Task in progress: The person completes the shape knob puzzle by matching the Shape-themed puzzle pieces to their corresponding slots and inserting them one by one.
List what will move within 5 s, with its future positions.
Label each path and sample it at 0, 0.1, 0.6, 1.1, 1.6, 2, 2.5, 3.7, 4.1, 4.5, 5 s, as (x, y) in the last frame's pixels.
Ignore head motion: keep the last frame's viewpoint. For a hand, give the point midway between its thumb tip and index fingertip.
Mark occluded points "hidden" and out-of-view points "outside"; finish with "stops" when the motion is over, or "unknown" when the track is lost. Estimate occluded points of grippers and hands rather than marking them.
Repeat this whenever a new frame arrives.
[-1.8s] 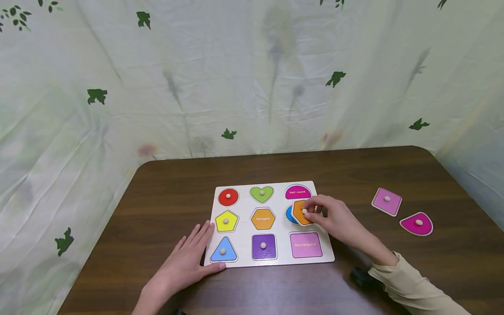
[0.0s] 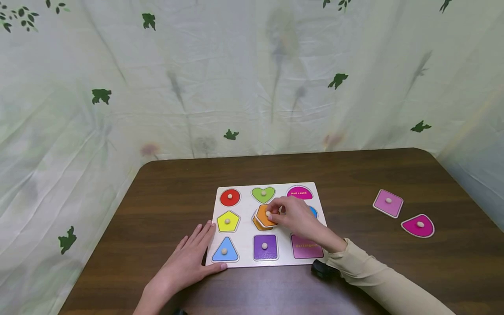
right hand: (261, 216) (259, 216) (256, 219) (256, 219) (258, 216) (272, 209) (293, 205) (354, 201) (374, 198) (381, 200) (380, 202)

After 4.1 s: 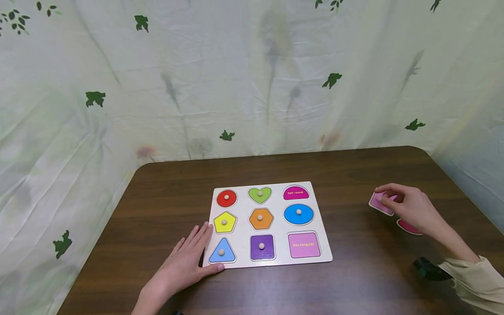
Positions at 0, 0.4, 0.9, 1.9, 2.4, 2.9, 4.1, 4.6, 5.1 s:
pink rectangle puzzle piece: (383, 202) (383, 201) (383, 201) (367, 198) (355, 205) (344, 210) (320, 233) (311, 240) (306, 244)
right hand: (369, 196) (376, 198) (375, 201) (363, 197) (351, 204) (340, 210) (315, 232) (306, 238) (299, 242)

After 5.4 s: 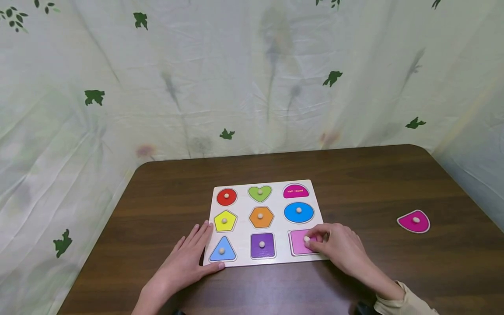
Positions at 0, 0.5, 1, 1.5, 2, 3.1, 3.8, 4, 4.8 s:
right hand: (298, 240) (298, 240) (297, 241) (307, 232) (326, 224) (394, 217) (408, 220) stops

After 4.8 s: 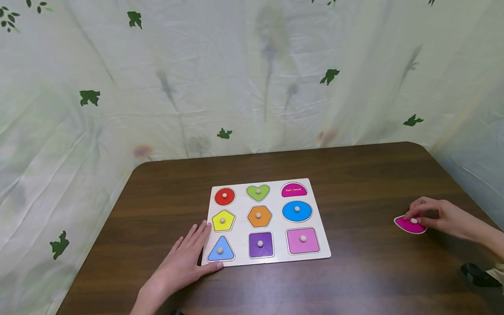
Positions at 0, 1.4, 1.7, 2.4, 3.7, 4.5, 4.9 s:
magenta semicircle puzzle piece: (411, 224) (406, 217) (400, 215) (397, 214) (360, 198) (335, 192) (323, 191)
right hand: (403, 220) (399, 217) (394, 215) (392, 214) (353, 199) (327, 194) (316, 193)

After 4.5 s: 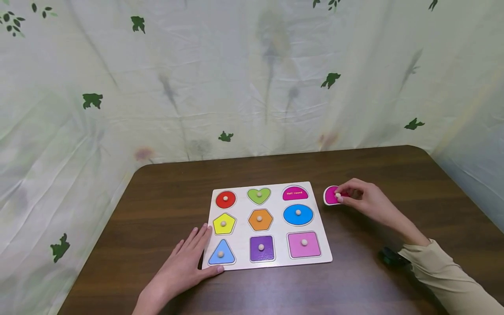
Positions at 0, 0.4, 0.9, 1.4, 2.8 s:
magenta semicircle puzzle piece: (336, 195) (325, 194) (311, 189) (299, 189) (294, 192)
right hand: (329, 197) (317, 196) (304, 191) (292, 189) (286, 193)

